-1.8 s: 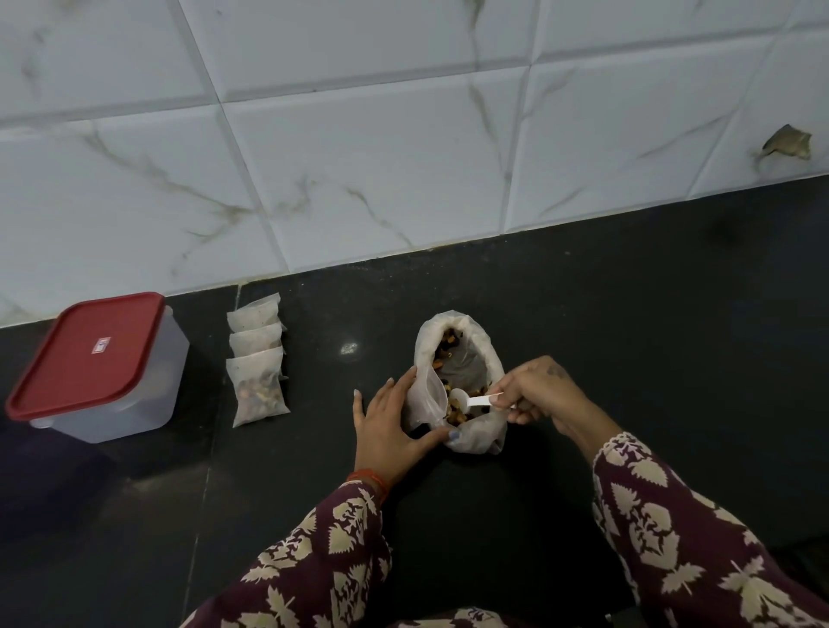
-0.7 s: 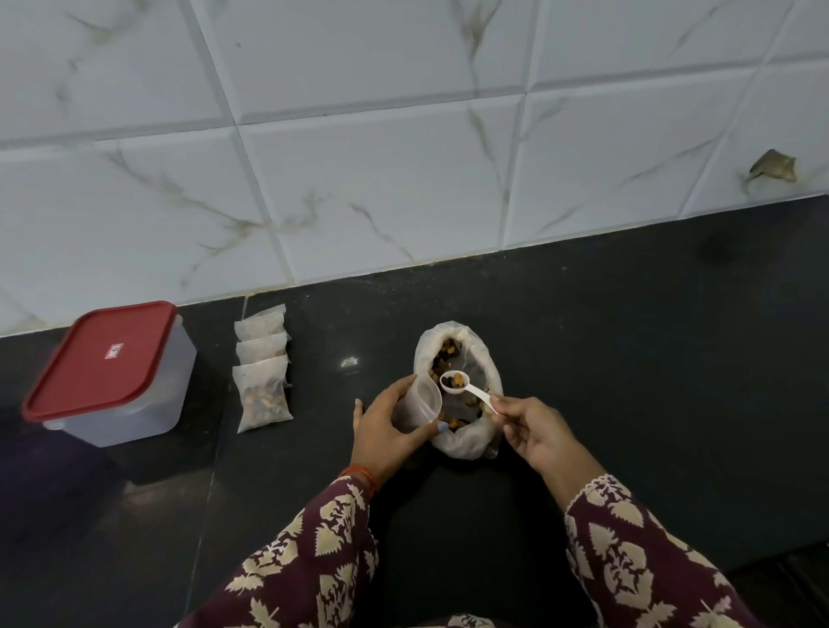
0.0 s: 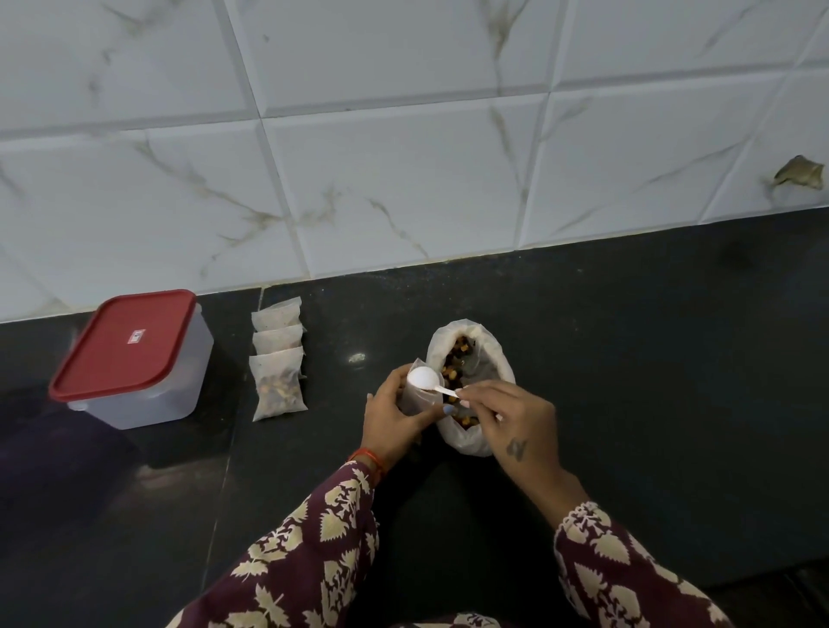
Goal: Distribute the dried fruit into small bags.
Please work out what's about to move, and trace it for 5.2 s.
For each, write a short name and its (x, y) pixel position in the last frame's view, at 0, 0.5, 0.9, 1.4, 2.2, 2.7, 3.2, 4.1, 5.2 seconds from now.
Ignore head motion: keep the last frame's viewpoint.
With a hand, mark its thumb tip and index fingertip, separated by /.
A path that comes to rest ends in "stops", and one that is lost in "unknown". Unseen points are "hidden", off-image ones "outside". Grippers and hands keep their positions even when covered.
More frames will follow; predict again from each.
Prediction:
white plastic measuring spoon: (437, 386) (460, 363) (483, 396) (488, 405) stops
small translucent pouch: (418, 395) (418, 390) (416, 393) (416, 397) (408, 417) (407, 414) (404, 415) (385, 413) (271, 411)
left hand: (456, 405)/(428, 364) (453, 408)/(424, 367) (447, 415)/(419, 369) (432, 432)/(408, 372) (386, 388)/(395, 387) (390, 386)/(398, 384) (383, 391)/(389, 392) (357, 387)/(368, 394) (241, 417)/(251, 391)
right hand: (470, 402)/(460, 391) (481, 383)/(482, 368) (489, 405)/(497, 394) (404, 413)/(415, 378) (405, 384)/(402, 385) (397, 381)/(396, 384) (405, 385)/(404, 388) (410, 386)/(404, 369) (288, 407)/(284, 394)

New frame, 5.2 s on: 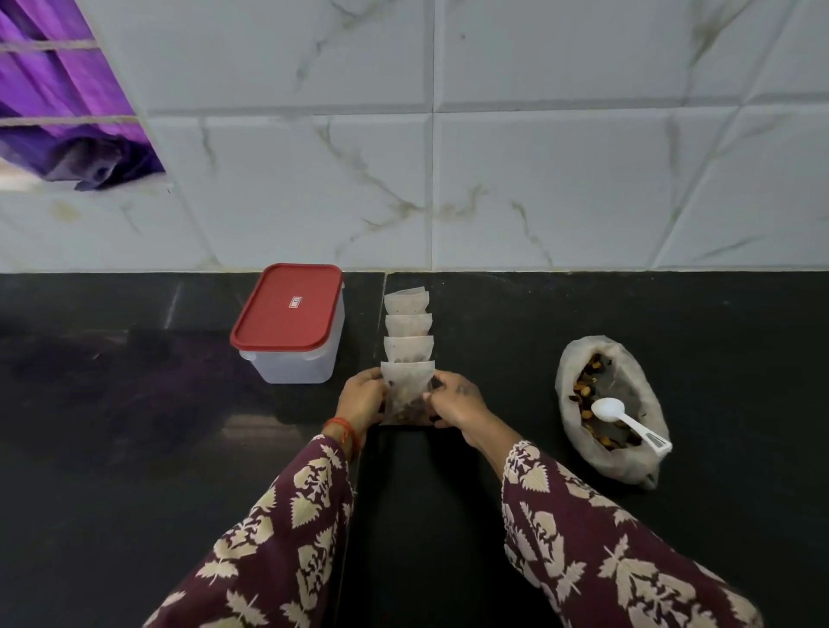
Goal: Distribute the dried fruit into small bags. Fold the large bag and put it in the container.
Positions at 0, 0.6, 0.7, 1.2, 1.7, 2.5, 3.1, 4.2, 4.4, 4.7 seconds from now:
white plastic measuring spoon: (628, 422) (628, 422) (628, 422) (632, 416) (760, 412) (766, 443) stops
left hand: (385, 393)/(397, 371) (542, 401)/(511, 345) (586, 424)/(555, 357) (652, 468)/(605, 395) (741, 453)/(685, 384) (657, 410)/(604, 347) (585, 412)/(553, 369) (582, 374)/(566, 387) (570, 372)/(562, 364) (581, 355)/(572, 373)
right hand: (426, 392)/(418, 378) (553, 393)/(566, 350) (596, 405)/(613, 362) (631, 419)/(630, 414) (766, 426)/(769, 412) (673, 397)/(686, 366) (581, 391)/(573, 391) (644, 379)/(638, 385) (646, 383)/(648, 369) (631, 359)/(623, 368)

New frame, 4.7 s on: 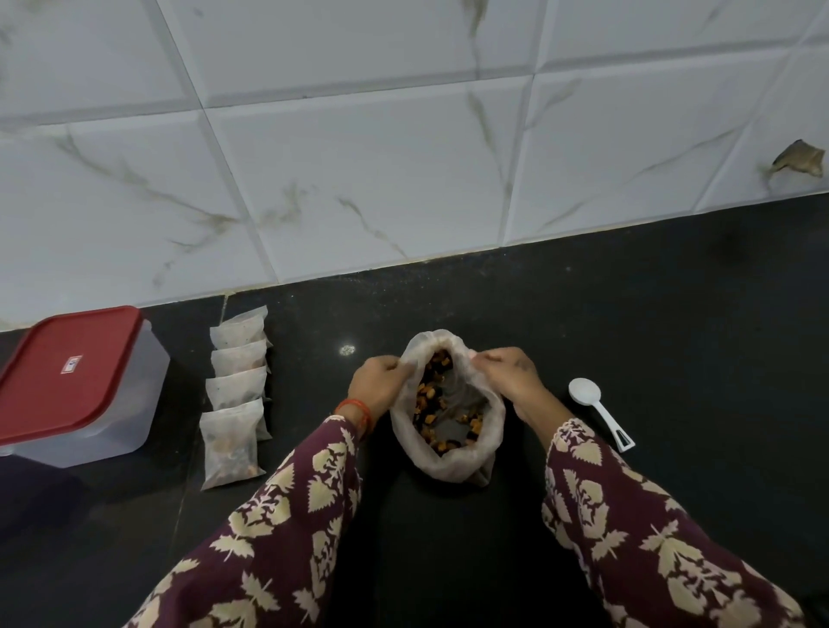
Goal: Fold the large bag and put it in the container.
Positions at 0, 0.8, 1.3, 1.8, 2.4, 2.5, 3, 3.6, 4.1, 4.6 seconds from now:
left hand: (416, 359)/(410, 380) (420, 343)/(416, 339) (406, 332)/(405, 327) (402, 358)/(381, 333) (419, 436)/(409, 414) (419, 432)/(407, 411) (419, 426)/(396, 408) (398, 395)/(382, 399) (387, 362)/(372, 353) (401, 343)/(390, 323)
right hand: (467, 352)/(465, 362) (455, 336)/(449, 330) (466, 324)/(462, 313) (474, 346)/(480, 332) (478, 425)/(480, 411) (477, 432)/(481, 415) (472, 435)/(477, 421) (479, 398)/(497, 387) (478, 352)/(484, 337) (473, 330)/(473, 314)

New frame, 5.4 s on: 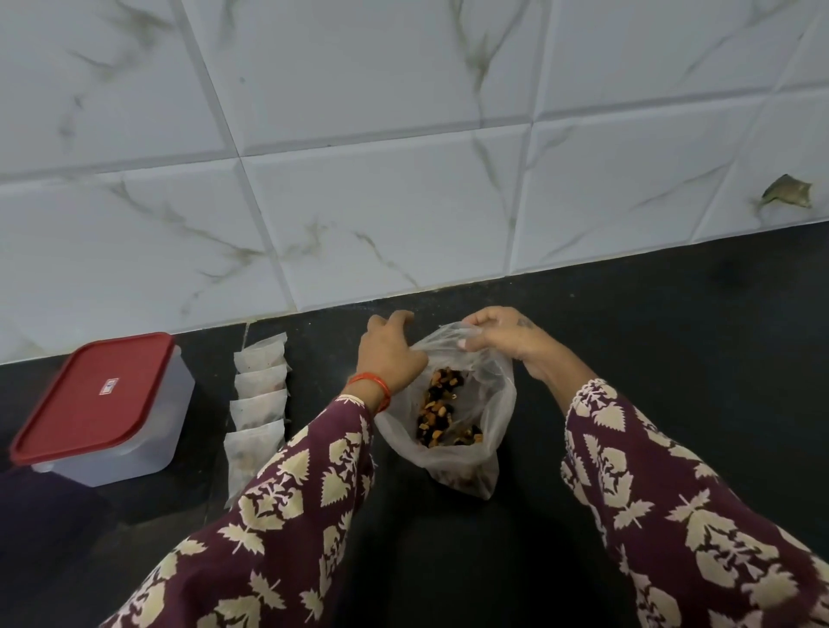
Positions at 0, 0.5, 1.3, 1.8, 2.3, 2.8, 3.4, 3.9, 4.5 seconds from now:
left hand: (418, 350)/(416, 320) (428, 330)/(423, 314) (382, 367)/(380, 367) (386, 407)/(377, 406) (412, 416)/(390, 407) (406, 408)/(393, 392) (407, 360)/(389, 354) (447, 320)/(445, 304) (429, 288)/(432, 291)
right hand: (459, 346)/(457, 329) (456, 328)/(458, 304) (490, 370)/(496, 364) (494, 406)/(504, 400) (502, 430)/(509, 426) (500, 420)/(511, 418) (506, 370)/(513, 381) (484, 345)/(491, 346) (508, 338)/(510, 300)

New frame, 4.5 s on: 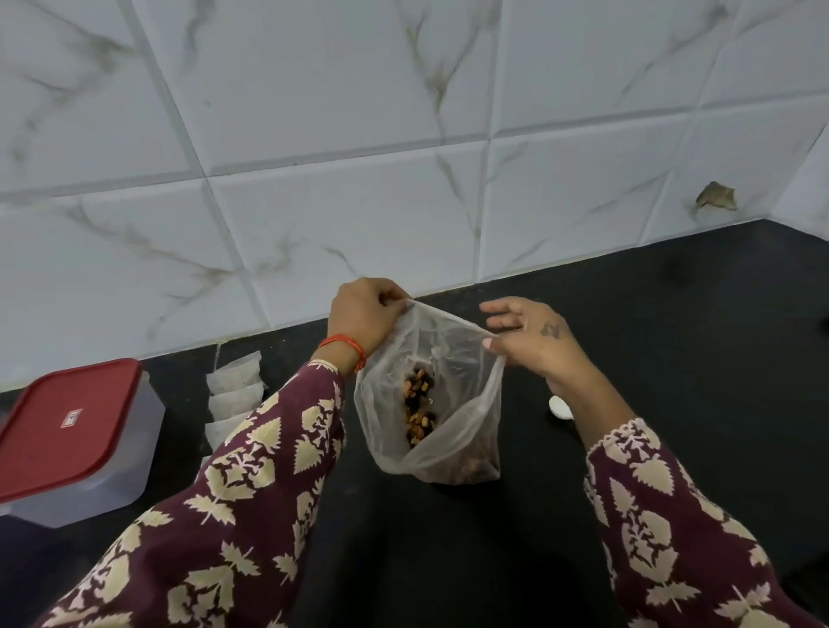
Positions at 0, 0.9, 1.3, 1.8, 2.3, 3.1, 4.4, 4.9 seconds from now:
large translucent plastic bag of dried fruit: (431, 398) (424, 399) (412, 364) (425, 402) (430, 414) (429, 422) (429, 442) (426, 449)
left hand: (403, 297)/(406, 300) (324, 352)/(335, 344) (311, 300)/(318, 291) (333, 461)/(339, 438) (348, 449)/(352, 457) (419, 474)/(418, 464) (411, 467)/(409, 476) (400, 472)/(410, 470)
right hand: (481, 340)/(480, 305) (500, 386)/(508, 375) (499, 312)/(500, 300) (512, 447)/(510, 431) (516, 431)/(515, 444) (443, 457)/(440, 464) (435, 484)/(431, 461) (439, 480)/(433, 458)

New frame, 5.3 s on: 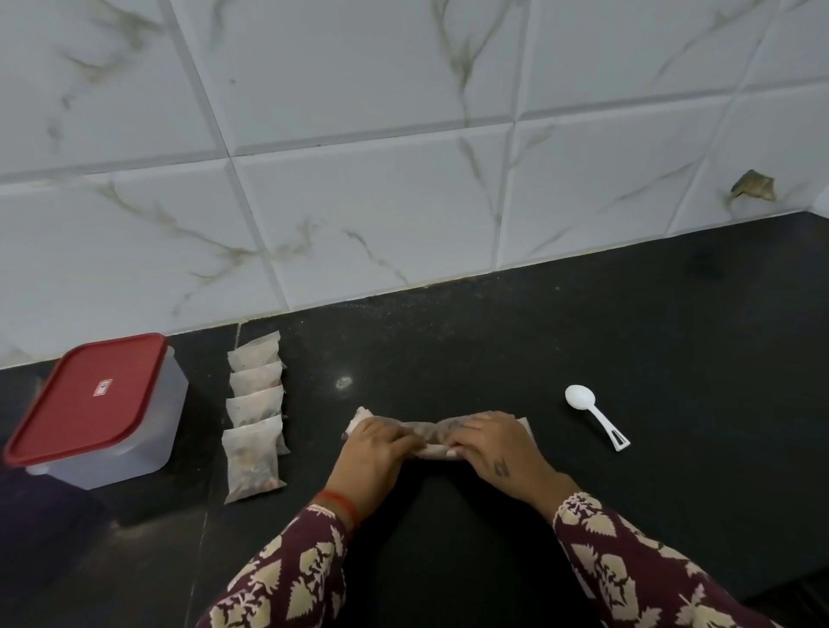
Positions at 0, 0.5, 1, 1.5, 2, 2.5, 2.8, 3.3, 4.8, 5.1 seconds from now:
large translucent plastic bag of dried fruit: (437, 438) (425, 423) (426, 418) (501, 413) (524, 409) (526, 404) (545, 406) stops
red container lid: (89, 398) (89, 398) (89, 398) (89, 398) (89, 398) (89, 398) (89, 398) (89, 398) (59, 365) (43, 311)
left hand: (413, 454)/(422, 449) (409, 407)/(412, 407) (396, 436)/(406, 394) (467, 389)/(490, 371) (522, 419)/(531, 368) (513, 421)/(509, 354) (406, 403)/(387, 325) (122, 462)/(5, 416) (143, 448)/(59, 461) (132, 449)/(43, 460)
right hand: (451, 445)/(444, 445) (453, 417)/(448, 404) (466, 435)/(442, 400) (535, 444)/(532, 413) (543, 465)/(551, 419) (539, 447)/(543, 391) (442, 381)/(459, 325) (130, 419)/(150, 348) (79, 385)/(66, 362) (57, 325)/(64, 308)

